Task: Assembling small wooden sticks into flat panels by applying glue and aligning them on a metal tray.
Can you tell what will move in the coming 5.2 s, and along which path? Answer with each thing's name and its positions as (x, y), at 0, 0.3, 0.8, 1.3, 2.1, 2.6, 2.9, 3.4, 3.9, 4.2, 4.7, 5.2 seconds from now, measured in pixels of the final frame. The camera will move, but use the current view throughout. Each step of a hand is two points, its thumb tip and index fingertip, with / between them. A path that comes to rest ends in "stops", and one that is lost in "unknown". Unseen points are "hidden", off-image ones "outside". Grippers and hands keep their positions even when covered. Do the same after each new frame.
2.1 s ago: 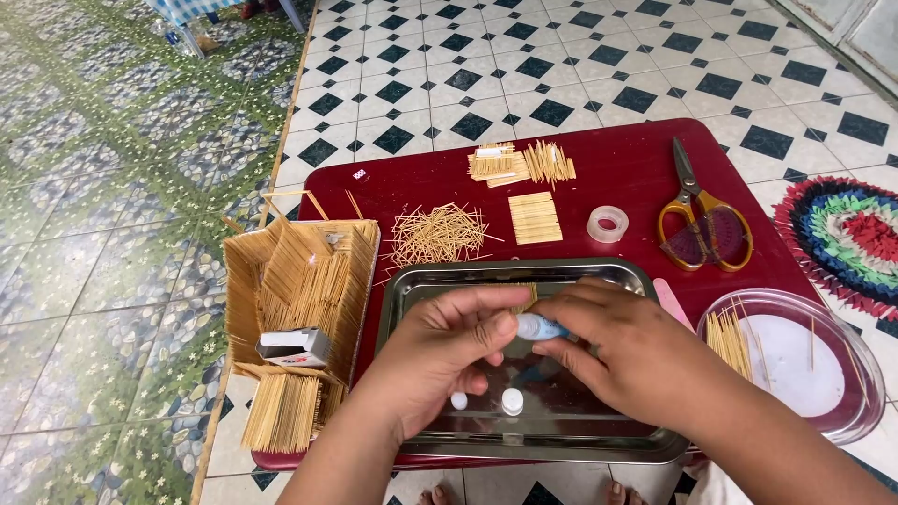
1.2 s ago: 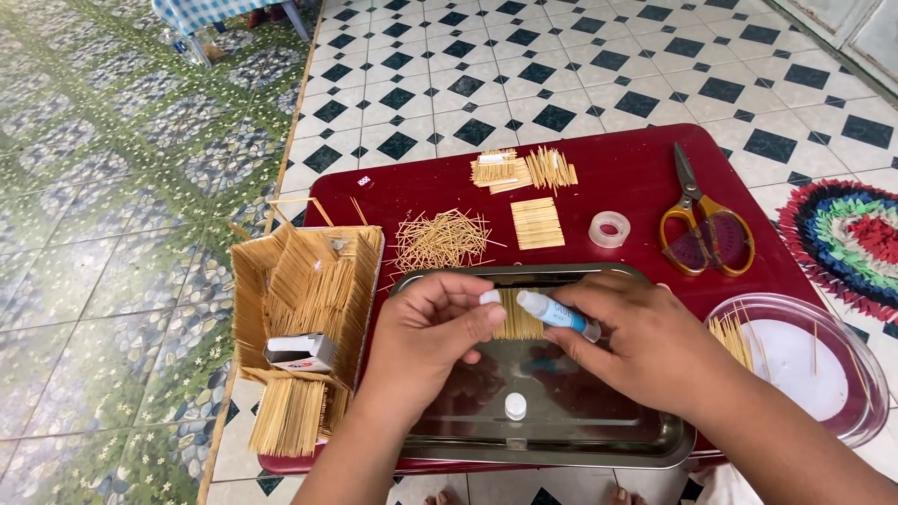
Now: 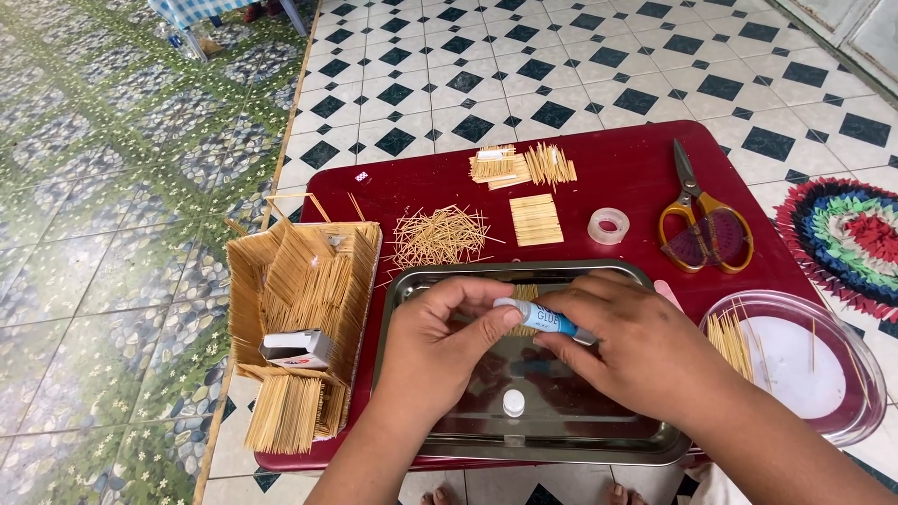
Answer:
glue bottle with blue label: (553, 323) (553, 323) (564, 300) (564, 311) (557, 313) (547, 327) (549, 329) (584, 286) (631, 193) (625, 199) (612, 209) (612, 209)
small translucent inner cap: (502, 306) (501, 309) (527, 279) (522, 292) hidden hidden hidden hidden hidden hidden hidden hidden
white outer glue cap: (514, 403) (514, 403) (514, 403) (481, 300) (512, 292) (503, 308) (504, 309) (547, 264) (653, 164) (645, 173) (625, 186) (625, 186)
left hand: (517, 315)/(514, 296) (522, 317)/(513, 301) (551, 396)/(533, 345) (493, 312)/(481, 288) (515, 324)/(495, 258) (517, 320)/(516, 289) (521, 318)/(513, 292) (484, 294)/(483, 259) (441, 271)/(473, 265) (451, 274)/(448, 291) (448, 270)/(451, 259) (490, 343)/(490, 315)
right hand: (539, 343)/(537, 310) (538, 346)/(536, 313) (557, 325)/(553, 287) (555, 331)/(552, 295) (548, 335)/(544, 298) (536, 350)/(536, 316) (538, 351)/(537, 321) (575, 314)/(569, 283) (618, 203)/(632, 192) (616, 209)/(631, 204) (644, 237)/(628, 224) (560, 317)/(544, 286)

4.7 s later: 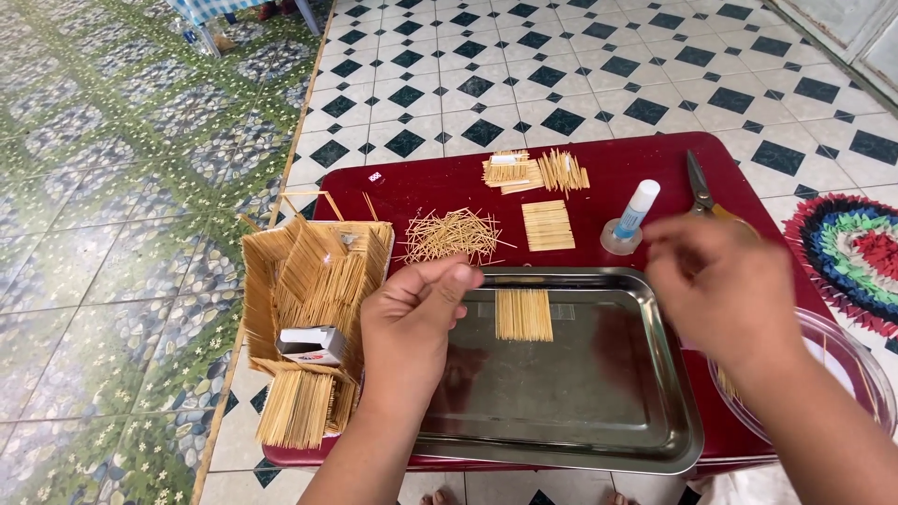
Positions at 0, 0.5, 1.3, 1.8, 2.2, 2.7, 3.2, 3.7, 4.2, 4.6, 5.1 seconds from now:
left hand: (464, 271)/(467, 260) (502, 345)/(501, 317) (484, 323)/(489, 303) (482, 320)/(492, 303) (477, 324)/(488, 302) (478, 322)/(489, 301) (475, 323)/(486, 302) (476, 322)/(487, 300) (474, 307)/(483, 297) stops
right hand: (660, 246)/(644, 232) (571, 322)/(556, 291) (629, 325)/(570, 295) (621, 312)/(618, 231) (615, 361)/(558, 316) (606, 360)/(548, 326) (623, 421)/(545, 366) (642, 446)/(557, 406) (631, 429)/(549, 399) (612, 293)/(608, 227) (606, 300)/(586, 251)

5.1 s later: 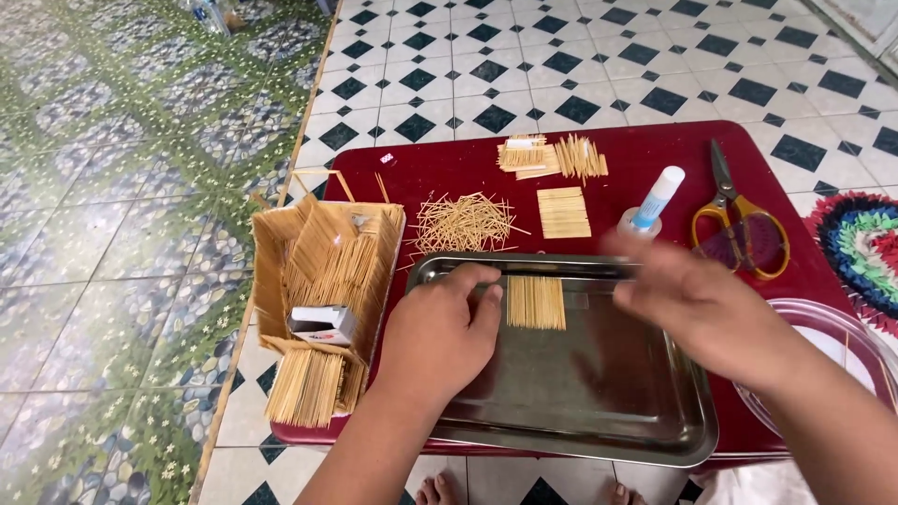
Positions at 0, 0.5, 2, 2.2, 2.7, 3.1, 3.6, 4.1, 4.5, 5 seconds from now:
right hand: (623, 291)/(602, 241) (616, 320)/(578, 280) (626, 384)/(560, 360) (619, 312)/(603, 248) (623, 288)/(616, 217) (633, 379)/(568, 349) (635, 358)/(567, 317) (623, 335)/(585, 271) (621, 370)/(563, 350) (638, 397)/(568, 356)

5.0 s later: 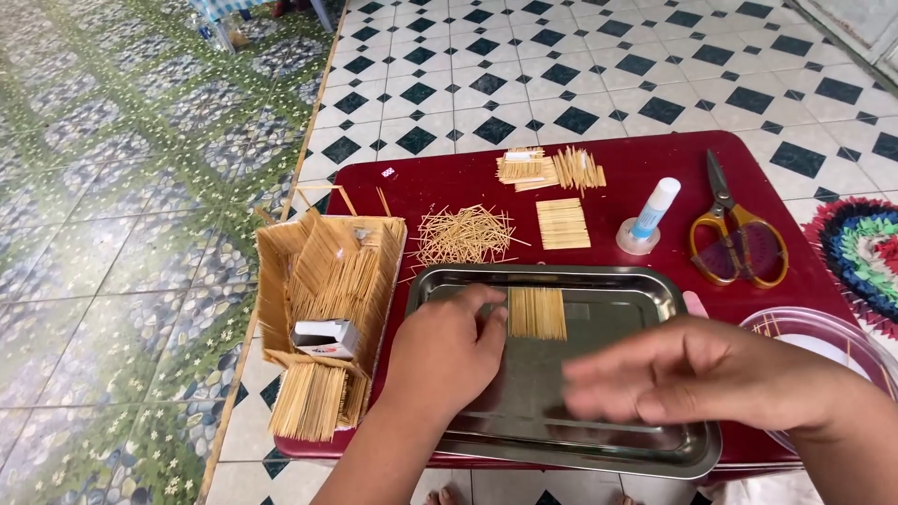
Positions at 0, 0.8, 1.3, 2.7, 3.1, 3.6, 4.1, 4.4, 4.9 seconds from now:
right hand: (640, 409)/(570, 369) (639, 378)/(581, 367) (633, 387)/(568, 361) (617, 374)/(558, 336) (624, 347)/(585, 287) (619, 317)/(613, 231) (622, 318)/(589, 259) (610, 345)/(578, 269) (598, 348)/(562, 284)

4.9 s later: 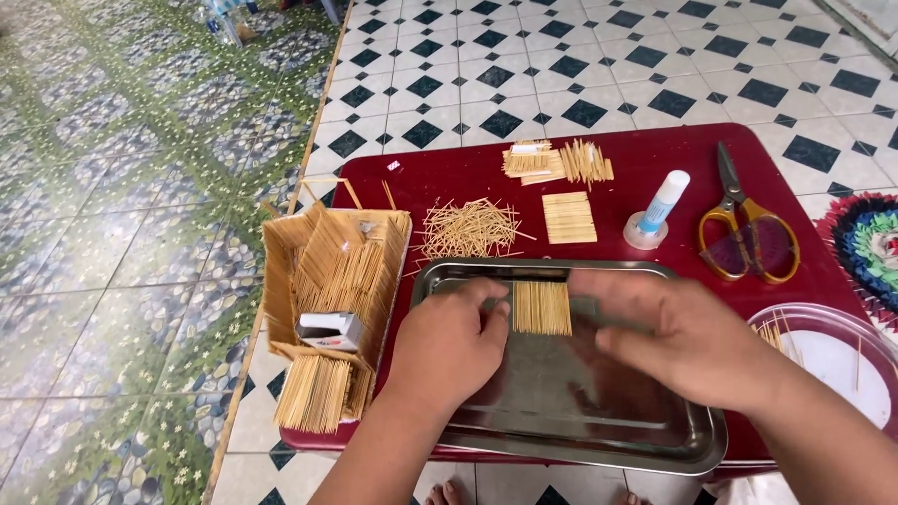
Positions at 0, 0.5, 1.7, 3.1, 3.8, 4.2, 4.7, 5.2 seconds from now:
right hand: (602, 343)/(565, 278) (616, 316)/(595, 246) (614, 349)/(562, 323) (618, 308)/(588, 265) (615, 313)/(582, 266) (630, 328)/(579, 313) (619, 310)/(604, 292) (608, 312)/(594, 295)

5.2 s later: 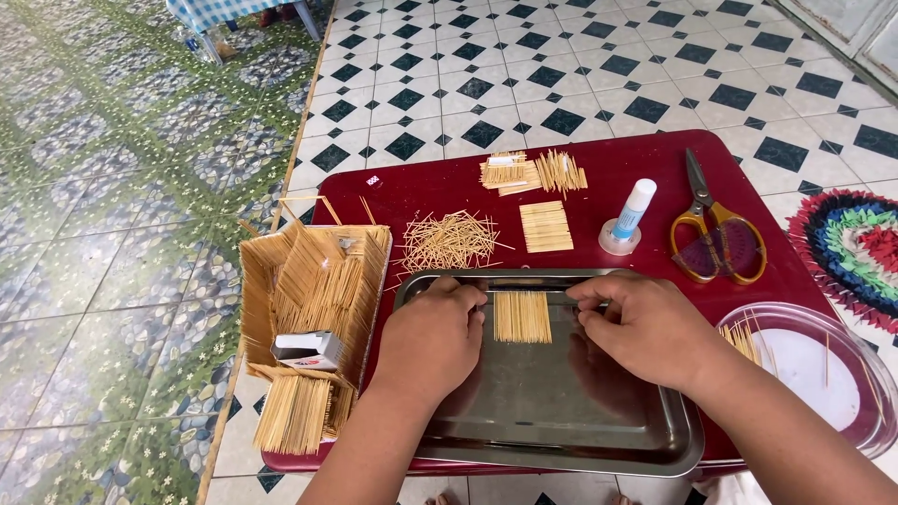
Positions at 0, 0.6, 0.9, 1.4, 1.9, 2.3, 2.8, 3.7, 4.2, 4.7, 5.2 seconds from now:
left hand: (475, 319)/(479, 303) (484, 324)/(494, 305) (482, 336)/(498, 314) (479, 336)/(497, 314) (481, 335)/(496, 308) (482, 334)/(498, 304) (482, 333)/(498, 304) (468, 296)/(481, 259) (481, 327)/(495, 296) (475, 326)/(484, 291) (467, 330)/(478, 298)
right hand: (587, 319)/(574, 303) (563, 335)/(534, 307) (565, 336)/(538, 310) (568, 336)/(549, 313) (568, 338)/(547, 314) (567, 353)/(546, 338) (565, 350)/(538, 328) (643, 284)/(615, 259) (640, 315)/(610, 285) (679, 350)/(636, 312) (726, 349)/(672, 306)

